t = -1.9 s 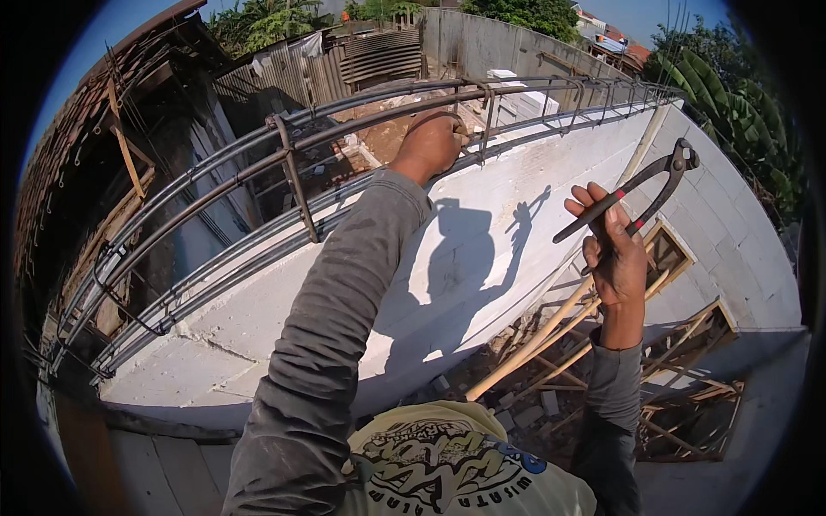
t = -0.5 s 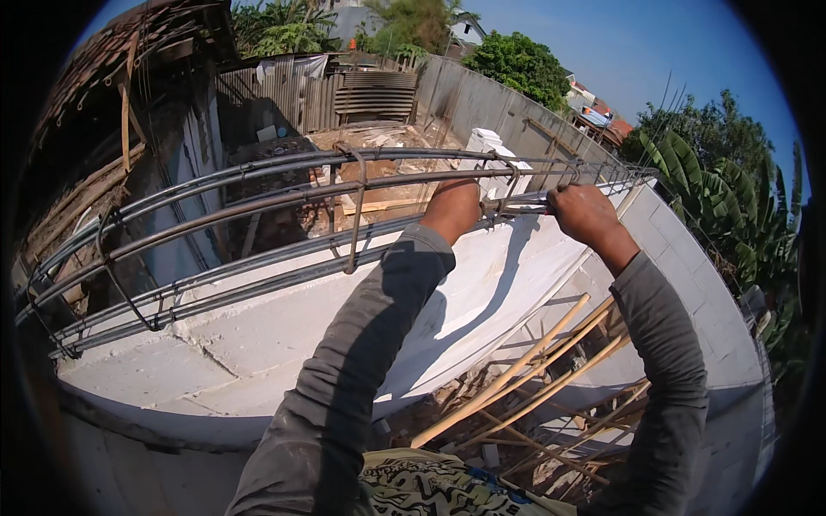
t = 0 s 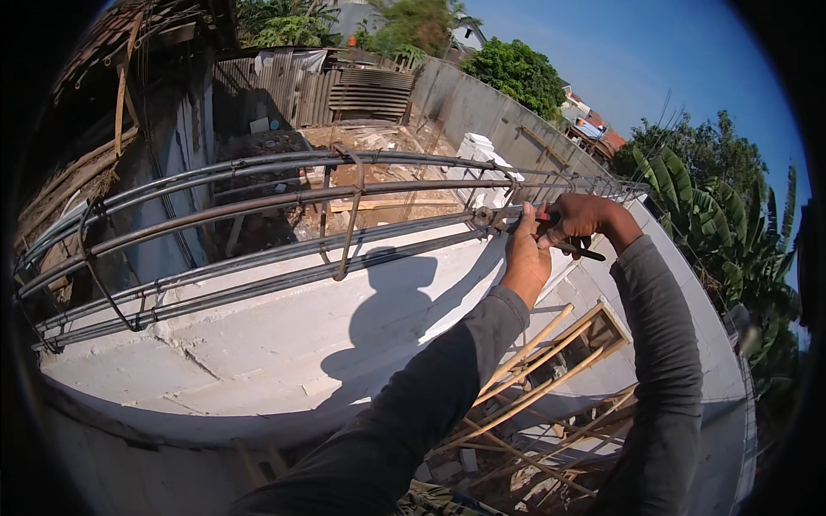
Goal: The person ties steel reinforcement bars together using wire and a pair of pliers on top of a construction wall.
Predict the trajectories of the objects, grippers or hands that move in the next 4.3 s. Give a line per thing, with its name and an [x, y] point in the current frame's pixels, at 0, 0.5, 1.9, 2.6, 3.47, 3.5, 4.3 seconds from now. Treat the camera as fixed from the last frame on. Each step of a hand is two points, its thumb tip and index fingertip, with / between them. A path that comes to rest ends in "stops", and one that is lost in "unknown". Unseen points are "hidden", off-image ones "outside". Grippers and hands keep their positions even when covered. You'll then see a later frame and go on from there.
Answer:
right hand: [544, 242]/[554, 232] [577, 237]/[570, 219] [563, 261]/[563, 266] [568, 234]/[561, 210] [567, 254]/[565, 258] [564, 255]/[563, 261] [569, 228]/[559, 213]

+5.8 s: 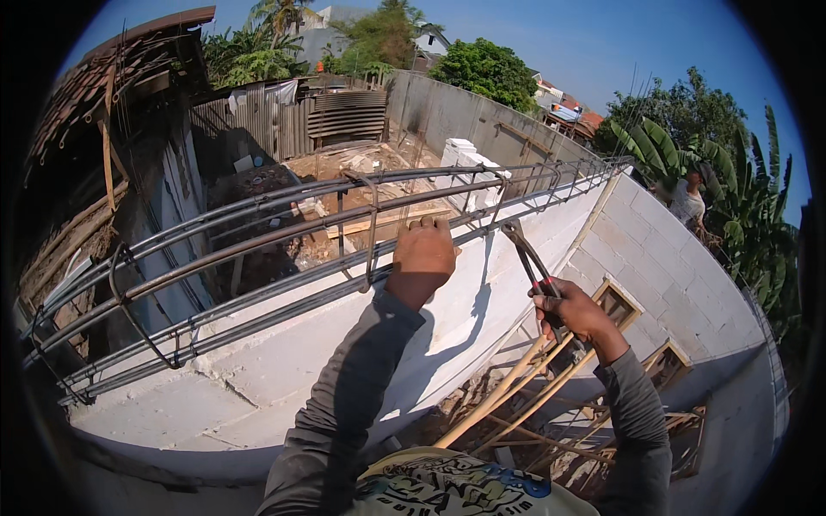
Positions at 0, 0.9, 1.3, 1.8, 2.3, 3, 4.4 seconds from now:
black pincer pliers with red-marked handles: [533, 271] [535, 225] [509, 291] [475, 263] [491, 266] [509, 257] [311, 431]
left hand: [456, 250]/[438, 228] [466, 253]/[450, 237] [455, 248]/[442, 234] [461, 216]/[449, 235] [458, 245]/[442, 238] [457, 255]/[454, 252] [338, 441]/[325, 420]
right hand: [539, 297]/[536, 304] [563, 243]/[570, 247] [516, 301]/[493, 317] [482, 245]/[455, 254] [496, 243]/[478, 269] [499, 238]/[499, 264] [335, 455]/[323, 442]

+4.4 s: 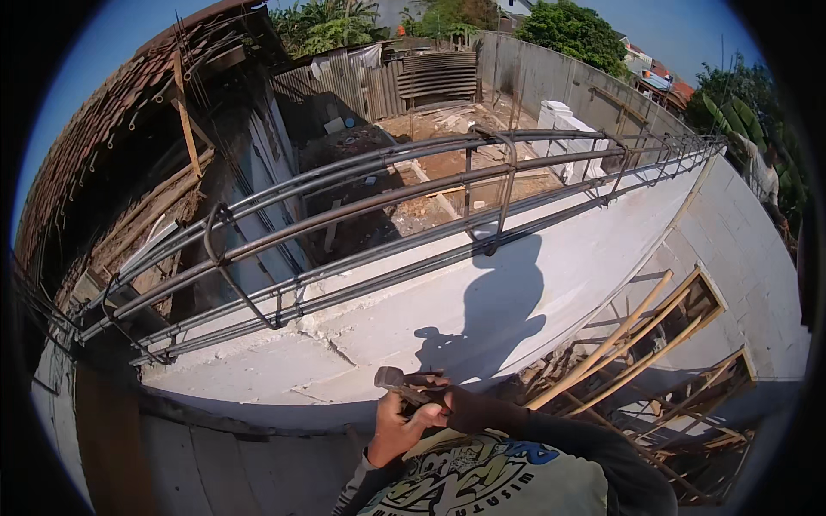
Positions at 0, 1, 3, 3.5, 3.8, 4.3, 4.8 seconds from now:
black pincer pliers with red-marked handles: [410, 391] [704, 118] hidden hidden hidden hidden hidden
left hand: [438, 404]/[428, 381] [465, 183]/[404, 145] unknown
right hand: [427, 417]/[417, 402] [677, 109]/[671, 114] unknown

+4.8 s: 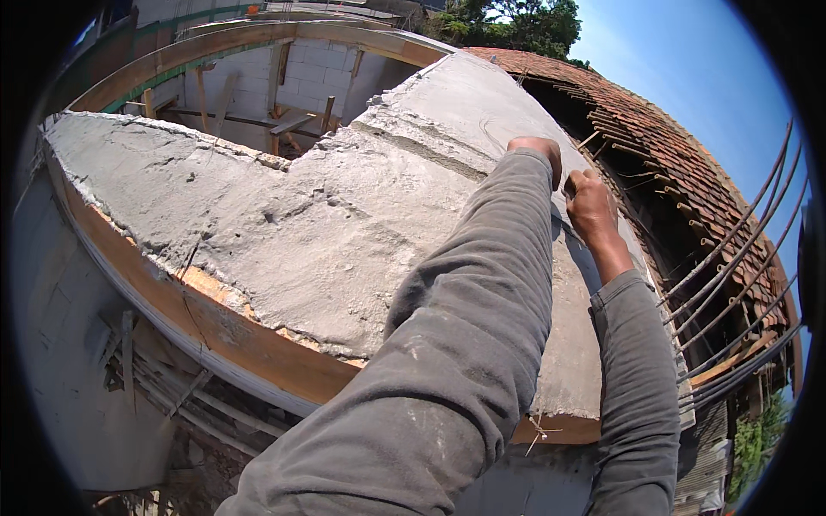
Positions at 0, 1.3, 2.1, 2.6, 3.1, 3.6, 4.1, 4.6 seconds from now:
thin length of steel tie wire: [568, 184] [576, 191] [735, 122] hidden hidden outside outside outside
right hand: [571, 191]/[573, 185] [574, 195]/[575, 190] [736, 146]/[734, 131] unknown

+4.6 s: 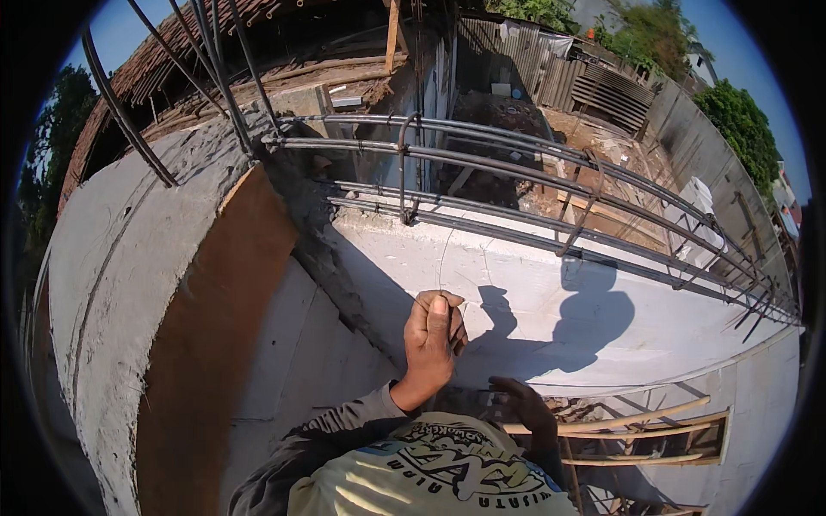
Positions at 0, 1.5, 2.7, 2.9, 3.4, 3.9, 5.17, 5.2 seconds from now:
thin length of steel tie wire: [452, 294] [440, 315] [410, 323] [421, 307] [412, 285] [416, 279] [426, 311] [421, 312]
left hand: [442, 302]/[457, 304] [297, 220]/[327, 261] [291, 224]/[326, 238] [298, 220]/[327, 210] [303, 195]/[319, 170] [300, 191]/[314, 166] [366, 204]/[390, 201] [360, 205]/[384, 202]
right hand: [508, 395]/[500, 384] [521, 379]/[513, 377] [478, 388]/[466, 382] [482, 379]/[473, 367] [466, 377]/[455, 369] [472, 370]/[464, 363] [466, 396]/[458, 388] [463, 402]/[453, 395]

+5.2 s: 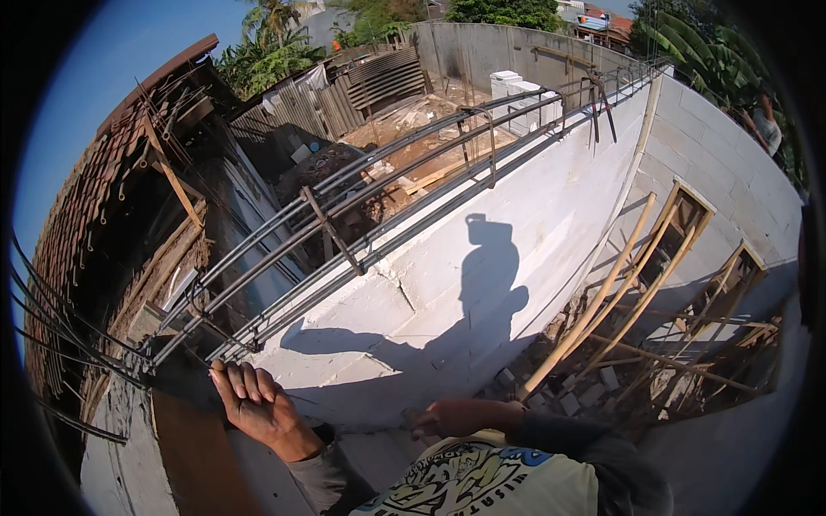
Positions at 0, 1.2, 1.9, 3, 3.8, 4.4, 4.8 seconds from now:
thin length of steel tie wire: [316, 402] [287, 395] [317, 389] [347, 386] [330, 403] [352, 401] [350, 417]
left hand: [211, 376]/[218, 363] [206, 380]/[213, 361] [224, 388]/[231, 367] [290, 387]/[298, 372] [273, 393]/[283, 382] [296, 386]/[313, 386] [287, 391]/[313, 398]
right hand: [427, 424]/[418, 425] [480, 406]/[474, 403] [463, 392]/[463, 394] [425, 386]/[418, 390] [405, 409]/[396, 411] [405, 401]/[409, 405] [412, 423]/[409, 430]

